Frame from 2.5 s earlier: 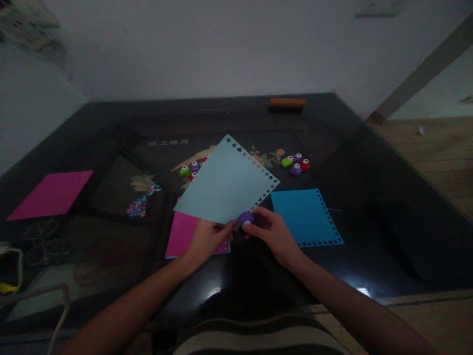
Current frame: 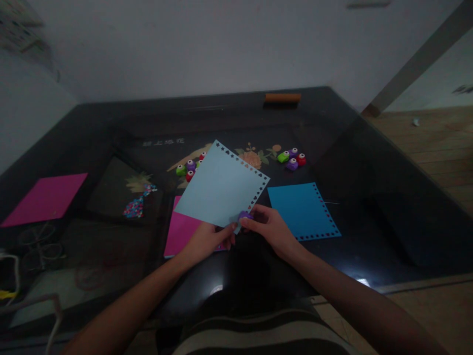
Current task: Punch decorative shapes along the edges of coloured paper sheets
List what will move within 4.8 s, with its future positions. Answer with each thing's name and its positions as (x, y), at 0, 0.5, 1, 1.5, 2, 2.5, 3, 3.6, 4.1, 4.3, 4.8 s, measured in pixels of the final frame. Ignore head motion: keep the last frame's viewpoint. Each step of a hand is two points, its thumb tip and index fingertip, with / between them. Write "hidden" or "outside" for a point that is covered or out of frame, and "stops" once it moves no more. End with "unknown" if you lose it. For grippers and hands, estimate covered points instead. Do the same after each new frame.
light blue paper sheet: (222, 186) (222, 186) (221, 186) (222, 186) (222, 187) (223, 187) (222, 188) (223, 186) (223, 185) (220, 183) (212, 180)
purple craft punch: (245, 218) (245, 218) (244, 218) (245, 218) (245, 218) (245, 218) (246, 219) (247, 216) (246, 216) (247, 214) (253, 207)
left hand: (237, 224)/(234, 241) (238, 224)/(234, 239) (238, 225)/(234, 239) (237, 225)/(234, 240) (237, 225)/(233, 241) (236, 224)/(232, 240) (236, 224)/(232, 241) (238, 222)/(236, 233) (236, 218)/(233, 234) (235, 217)/(233, 233) (231, 213)/(227, 231)
right hand: (240, 221)/(240, 215) (240, 221)/(240, 216) (240, 221)/(241, 216) (240, 221)/(241, 216) (240, 221)/(240, 216) (240, 222)/(240, 215) (241, 222)/(239, 214) (242, 221)/(241, 214) (241, 222)/(240, 214) (242, 221)/(242, 210) (256, 200)/(248, 205)

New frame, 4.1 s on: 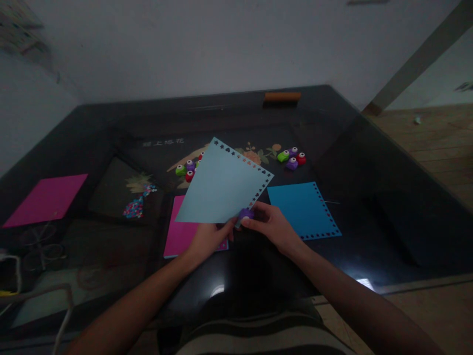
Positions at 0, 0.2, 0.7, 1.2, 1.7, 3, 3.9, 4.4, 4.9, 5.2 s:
light blue paper sheet: (222, 184) (219, 183) (211, 179) (211, 179) (212, 179) (215, 181) (217, 184) (218, 185) (238, 181) (249, 188)
purple craft punch: (246, 216) (247, 214) (253, 206) (250, 210) (251, 218) (259, 203) (288, 161) (280, 161) stops
left hand: (236, 218)/(233, 234) (235, 217)/(233, 233) (230, 213)/(227, 231) (230, 213)/(227, 229) (230, 213)/(228, 228) (229, 213)/(228, 225) (234, 216)/(236, 224) (234, 216)/(235, 227) (230, 213)/(229, 222) (235, 217)/(233, 227)
right hand: (240, 222)/(240, 213) (241, 221)/(242, 210) (256, 200)/(248, 205) (250, 208)/(247, 209) (248, 222)/(245, 216) (255, 212)/(253, 196) (286, 165)/(286, 158) (279, 165)/(280, 157) (286, 159)/(283, 160) (280, 189)/(277, 187)

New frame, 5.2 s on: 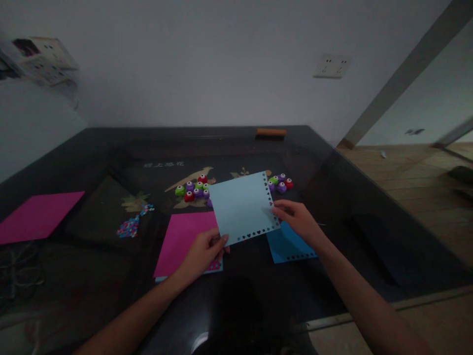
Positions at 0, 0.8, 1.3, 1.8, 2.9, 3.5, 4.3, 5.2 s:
light blue paper sheet: (244, 208) (259, 212) (298, 214) (296, 229) (294, 232) stops
left hand: (231, 236)/(228, 247) (236, 239)/(228, 253) (261, 246)/(263, 250) (262, 257)/(273, 250) (261, 259)/(275, 249) (262, 258)/(276, 245) (178, 213)/(183, 208) (188, 234)/(186, 210)
right hand: (271, 210)/(269, 208) (282, 221)/(282, 219) (321, 226)/(321, 221) (322, 235)/(323, 230) (320, 233)/(321, 228) (322, 232)/(322, 231) (326, 229)/(325, 228) (213, 230)/(217, 208)

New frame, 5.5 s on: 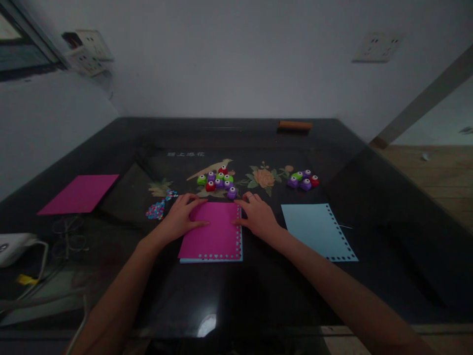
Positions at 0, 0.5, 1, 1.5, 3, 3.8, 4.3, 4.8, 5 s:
pink punched paper sheet: (212, 230) (213, 228) (213, 230) (214, 224) (274, 191) (278, 189) stops
left hand: (208, 222)/(208, 201) (209, 222)/(206, 203) (201, 214)/(200, 207) (200, 203)/(199, 205) (253, 208)/(251, 225) (224, 186)/(226, 187) (212, 189)/(210, 181) (212, 191)/(210, 185) (213, 186)/(208, 179)
right hand: (234, 221)/(235, 202) (235, 221)/(236, 205) (234, 221)/(239, 218) (237, 215)/(239, 219) (281, 213)/(284, 221) (280, 212)/(282, 218) (282, 211)/(282, 217) stops

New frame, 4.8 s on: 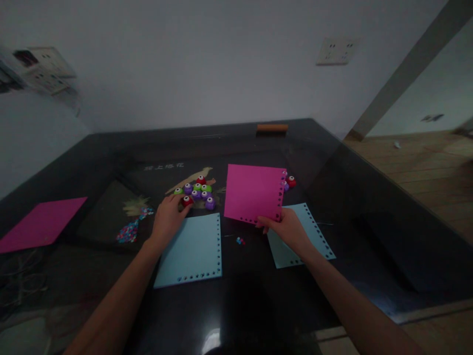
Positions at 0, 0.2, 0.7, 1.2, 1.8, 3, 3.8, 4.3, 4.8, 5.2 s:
pink punched paper sheet: (255, 195) (255, 195) (262, 188) (263, 187) (264, 188) (263, 186) (268, 182) (266, 184) (261, 187) (262, 186)
red craft punch: (187, 201) (181, 196) (221, 226) (224, 226) (224, 226) (183, 204) stops
purple craft punch: (210, 203) (210, 203) (210, 203) (210, 203) (210, 203) (210, 203) (221, 213) (230, 223) stops
left hand: (190, 203)/(187, 198) (188, 199)/(183, 192) (231, 232)/(231, 219) (225, 227)/(227, 216) (227, 229)/(227, 221) (184, 200)/(179, 194) (227, 217)/(224, 206) (232, 224)/(235, 214) stops

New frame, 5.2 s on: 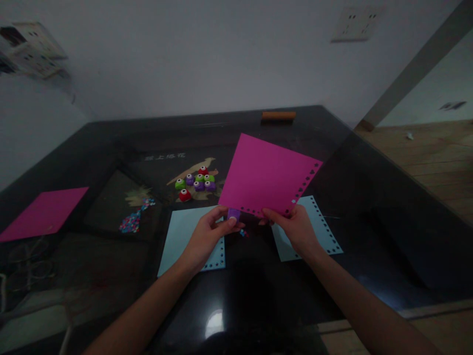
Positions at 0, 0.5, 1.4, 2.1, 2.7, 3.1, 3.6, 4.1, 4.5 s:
pink punched paper sheet: (268, 177) (267, 180) (260, 185) stops
left hand: (238, 219)/(238, 210) (238, 220)/(238, 212) (233, 214)/(233, 210) stops
right hand: (262, 209)/(261, 212) (261, 210)/(260, 215) (257, 216)/(256, 223) stops

